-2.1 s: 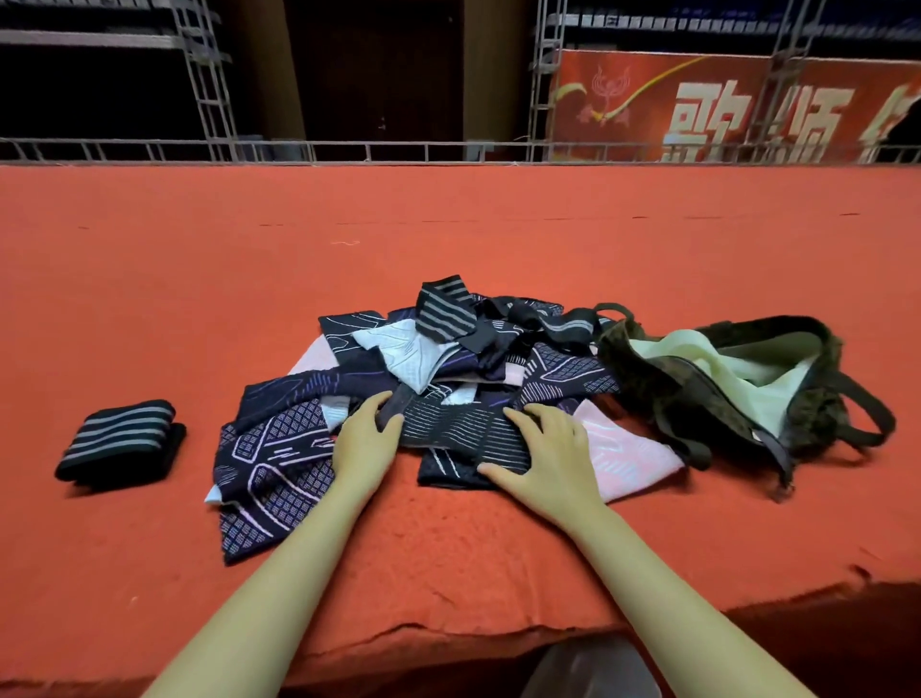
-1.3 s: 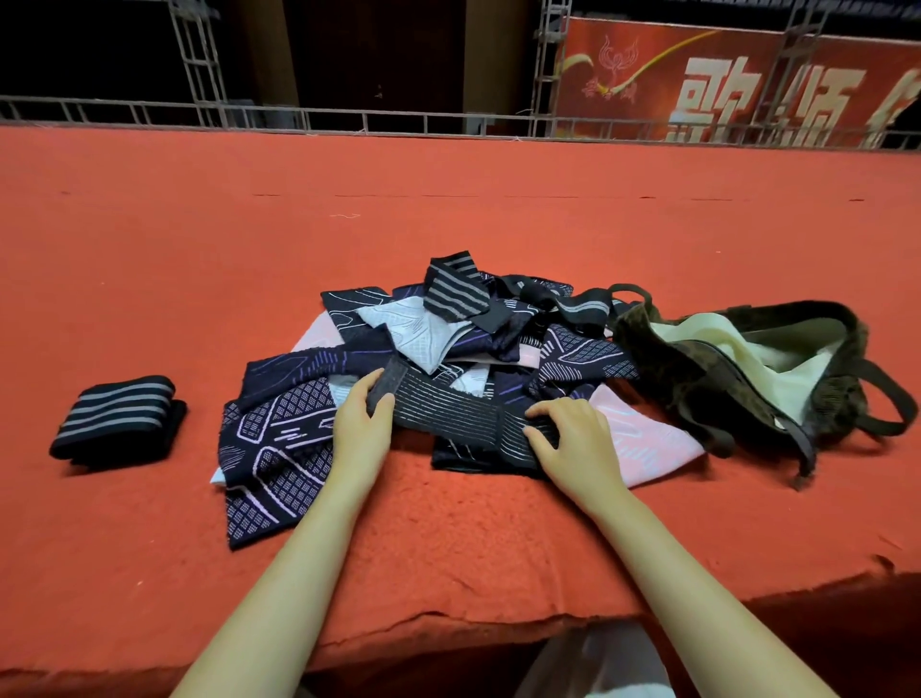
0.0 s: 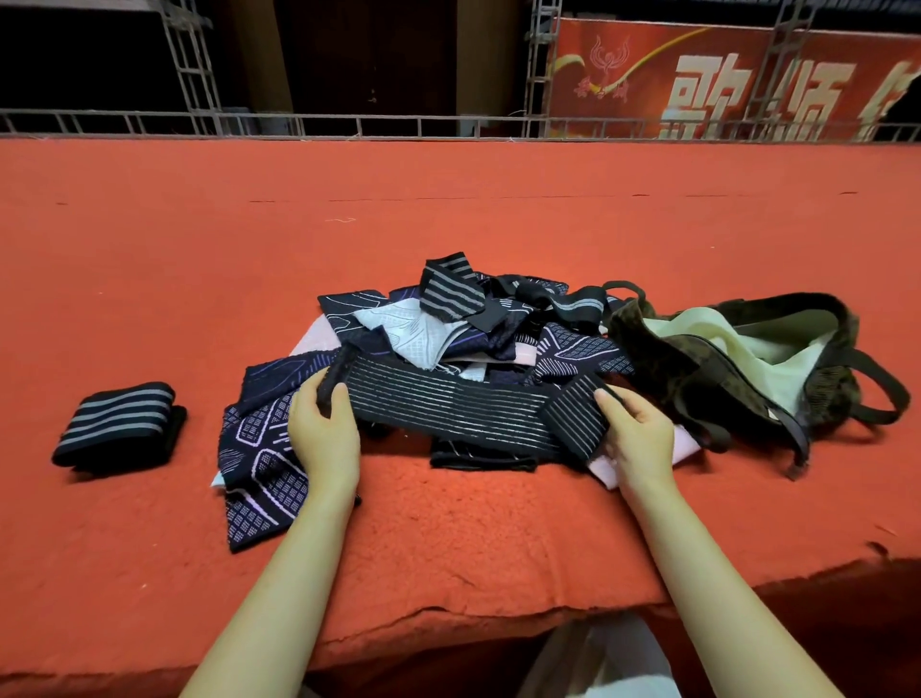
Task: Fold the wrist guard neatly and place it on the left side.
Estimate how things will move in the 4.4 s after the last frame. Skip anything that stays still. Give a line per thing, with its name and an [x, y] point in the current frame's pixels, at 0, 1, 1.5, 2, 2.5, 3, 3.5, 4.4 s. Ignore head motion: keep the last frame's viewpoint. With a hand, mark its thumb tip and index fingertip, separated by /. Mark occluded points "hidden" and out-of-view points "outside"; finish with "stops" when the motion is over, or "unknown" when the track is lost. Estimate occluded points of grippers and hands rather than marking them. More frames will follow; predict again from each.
black pinstriped wrist wrap: [468, 410] [508, 423] [518, 424] [511, 423] [485, 425] [519, 432] [508, 435] [507, 449]
left hand: [339, 383]/[340, 364] [405, 403]/[407, 386] [432, 422]/[431, 404] [438, 422]/[398, 376] [368, 392]/[357, 368] [457, 429]/[456, 387] [444, 431]/[419, 383] [488, 454]/[482, 419]
right hand: [595, 393]/[590, 389] [602, 410]/[616, 379] [607, 415]/[618, 379] [604, 413]/[616, 379] [593, 414]/[602, 376] [584, 417]/[588, 380] [579, 416]/[584, 380] [554, 429]/[543, 410]

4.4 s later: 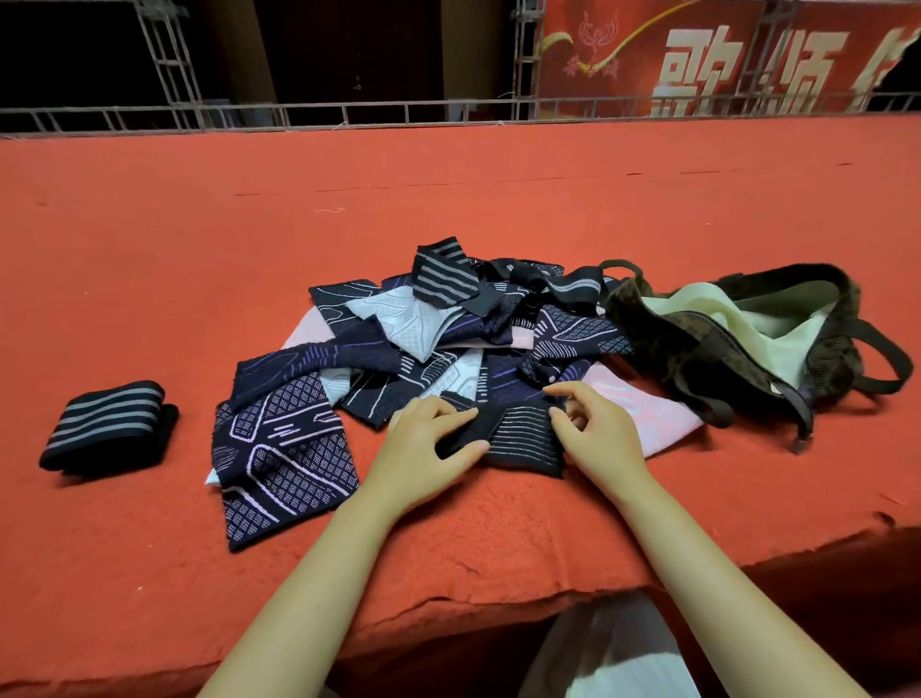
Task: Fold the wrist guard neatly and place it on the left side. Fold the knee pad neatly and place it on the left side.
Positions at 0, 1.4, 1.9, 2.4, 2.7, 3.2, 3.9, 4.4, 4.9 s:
black pinstriped wrist wrap: [507, 435] [453, 418] [227, 367] [121, 416] [140, 399] [144, 379] [131, 376] stops
left hand: [487, 440]/[480, 406] [440, 420]/[442, 398] [188, 351]/[218, 341] [81, 412]/[65, 394] [98, 398]/[91, 374] [117, 383]/[110, 382] [387, 343]/[389, 323] [455, 320]/[456, 313] [452, 313]/[458, 319]
right hand: [553, 413]/[542, 394] [476, 416]/[474, 400] [242, 350]/[219, 361] [111, 414]/[144, 393] [140, 382]/[170, 393] [151, 361]/[181, 377] [492, 307]/[487, 284] [478, 322]/[474, 295] [488, 321]/[474, 314]

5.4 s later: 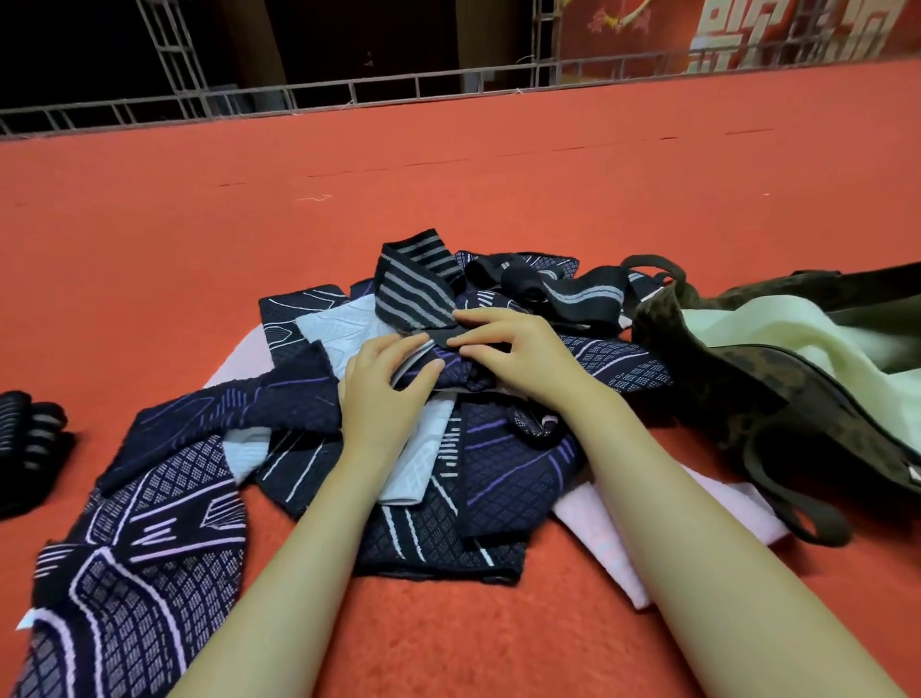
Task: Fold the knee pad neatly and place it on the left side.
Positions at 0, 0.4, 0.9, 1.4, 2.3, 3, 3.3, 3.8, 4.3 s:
black wrist wrap with wide grey stripes: [417, 286] [418, 287] [424, 282] [421, 283] [426, 271] [438, 234] [416, 255] [419, 265] [419, 266]
light blue knee sleeve: [350, 330] [350, 330] [350, 330] [350, 330] [350, 330] [403, 303] [384, 320] [381, 323] [392, 323]
navy knee sleeve with purple lines: [458, 370] [458, 370] [458, 370] [458, 370] [458, 370] [471, 325] [443, 352] [435, 377] [438, 380]
left hand: [439, 356]/[431, 332] [444, 361]/[439, 344] [460, 355]/[452, 342] [422, 345]/[441, 335] [429, 352]/[417, 327] [407, 319]/[362, 297] [412, 322]/[387, 303] [420, 341]/[395, 297] [425, 347]/[400, 301]
right hand: [464, 347]/[450, 339] [476, 321]/[464, 325] [495, 310]/[483, 318] [449, 327]/[449, 305] [474, 306]/[465, 301] [493, 269]/[485, 258] [455, 298]/[442, 285] [431, 306]/[449, 321] [458, 297]/[446, 278]

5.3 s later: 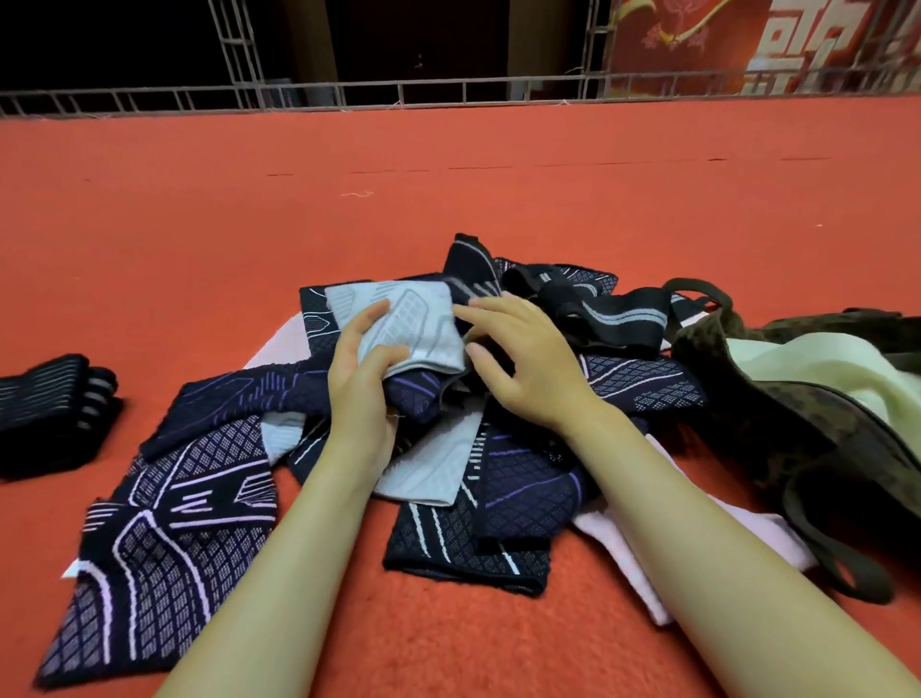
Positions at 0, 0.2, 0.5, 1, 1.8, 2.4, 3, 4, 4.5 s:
black wrist wrap with wide grey stripes: [472, 273] [469, 292] [484, 300] [509, 334] [531, 373] [543, 348] [534, 374] [521, 338] [516, 346]
light blue knee sleeve: [403, 322] [375, 324] [388, 333] [396, 333] [405, 330] [383, 336] [383, 328] [343, 318] [325, 359]
navy knee sleeve with purple lines: [417, 391] [382, 385] [384, 403] [412, 391] [448, 410] [480, 399] [413, 413] [441, 377] [394, 363]
left hand: [407, 355]/[397, 304] [373, 350]/[360, 313] [389, 353]/[381, 325] [386, 349]/[387, 338] [397, 343]/[398, 341] [473, 354]/[491, 336] [419, 331]/[391, 369] [360, 310]/[362, 331] [489, 387]/[495, 412]
right hand: [475, 345]/[456, 313] [456, 357]/[459, 346] [433, 364]/[427, 369] [433, 402]/[415, 384] [470, 495]/[442, 459] [477, 450]/[481, 438] [460, 485]/[443, 453] [629, 403]/[619, 382] [553, 425]/[549, 389]

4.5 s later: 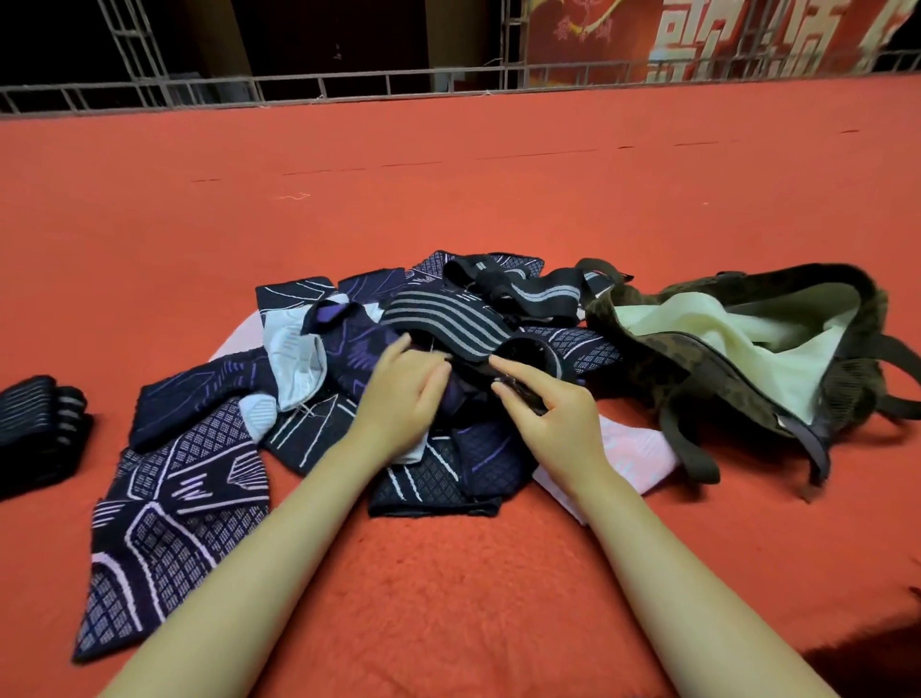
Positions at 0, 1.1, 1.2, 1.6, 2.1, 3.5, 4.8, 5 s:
black wrist wrap with wide grey stripes: [460, 325] [467, 329] [465, 329] [463, 334] [464, 342] [496, 358] [644, 396] [605, 399]
navy knee sleeve with purple lines: [360, 350] [377, 368] [378, 377] [393, 423] [356, 434] [351, 471] [229, 496] [229, 496]
left hand: [442, 362]/[449, 383] [461, 414]/[459, 394] [452, 414]/[453, 398] [440, 426]/[449, 416] [431, 423]/[442, 427] [490, 425]/[490, 382] [493, 439]/[510, 418] [487, 385]/[507, 375]
right hand: [496, 385]/[490, 357] [516, 369]/[505, 359] [515, 368]/[504, 360] [512, 376]/[500, 379] [461, 422]/[451, 395] [589, 393]/[584, 396] [837, 270]/[840, 277] [736, 211]/[727, 225]

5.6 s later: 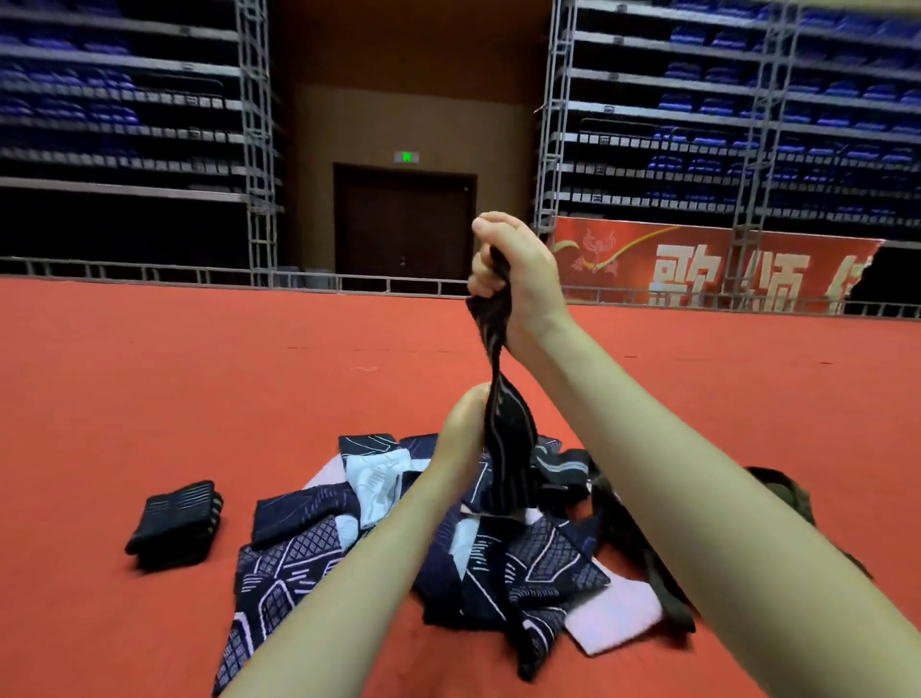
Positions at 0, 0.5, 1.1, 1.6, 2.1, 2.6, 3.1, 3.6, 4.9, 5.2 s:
black wrist wrap with wide grey stripes: [507, 425] [383, 432] [403, 499] [418, 586] [376, 604] [362, 607] [392, 602] [389, 600] [352, 607] [348, 610]
left hand: [491, 400]/[517, 413] [386, 384]/[385, 413] [401, 464]/[400, 469] [444, 574]/[440, 544] [438, 576]/[437, 557] [439, 581]/[443, 557] [441, 581]/[452, 566] [441, 581]/[447, 561] [428, 555]/[440, 536] [424, 560]/[421, 534]
right hand: [474, 232]/[481, 229] [494, 283]/[476, 273] [517, 490]/[517, 488] [603, 524]/[613, 531] [513, 533]/[502, 511] [495, 557]/[494, 534] [567, 536]/[557, 526] [556, 534]/[549, 513] [487, 571]/[468, 543] [474, 590]/[453, 583]

